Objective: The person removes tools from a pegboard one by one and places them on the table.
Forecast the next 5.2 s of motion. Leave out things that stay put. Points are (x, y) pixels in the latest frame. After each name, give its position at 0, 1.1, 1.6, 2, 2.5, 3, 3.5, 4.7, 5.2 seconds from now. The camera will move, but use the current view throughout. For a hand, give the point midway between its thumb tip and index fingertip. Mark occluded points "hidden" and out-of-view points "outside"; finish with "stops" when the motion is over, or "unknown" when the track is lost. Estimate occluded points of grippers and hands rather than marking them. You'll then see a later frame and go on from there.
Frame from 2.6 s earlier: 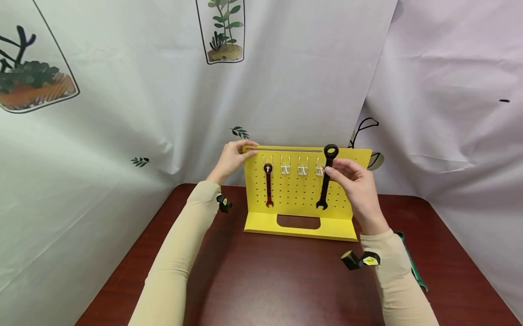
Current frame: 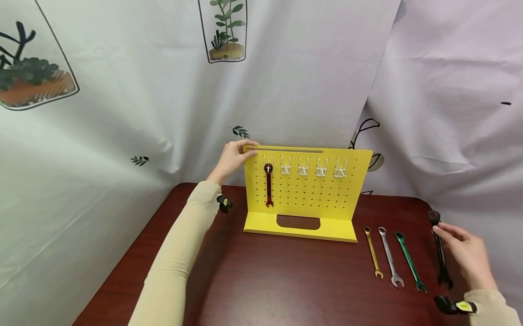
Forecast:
black wrench: (440, 250) (428, 259) (426, 259) (425, 260) (425, 260) stops
right hand: (435, 227) (422, 239) (421, 242) (420, 244) (422, 242) (404, 221) (357, 207) (293, 187) (275, 185)

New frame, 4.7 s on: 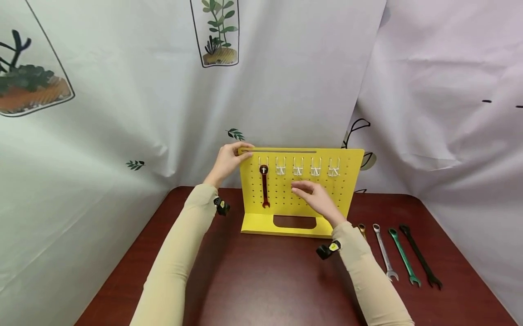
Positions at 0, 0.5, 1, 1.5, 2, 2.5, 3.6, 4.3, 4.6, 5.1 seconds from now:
red wrench: (265, 187) (265, 187) (265, 187) (266, 191) (265, 193) (266, 190) (292, 190) (323, 189) (336, 187) (373, 192)
right hand: (288, 187) (271, 186) (261, 187) (259, 189) (258, 186) (260, 186) (286, 186) (319, 184) (333, 182) (370, 185)

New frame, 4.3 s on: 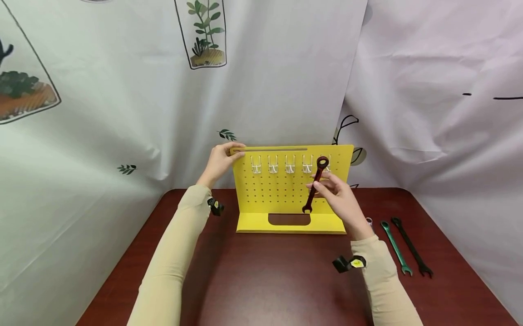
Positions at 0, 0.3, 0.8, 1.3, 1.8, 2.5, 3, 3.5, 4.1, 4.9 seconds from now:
red wrench: (315, 186) (327, 184) (363, 187) (391, 198) (406, 205) (429, 219) (437, 225) (437, 227) (442, 236) (438, 246)
right hand: (311, 181) (324, 179) (360, 180) (387, 193) (404, 197) (426, 209) (436, 213) (438, 217) (443, 225) (435, 235)

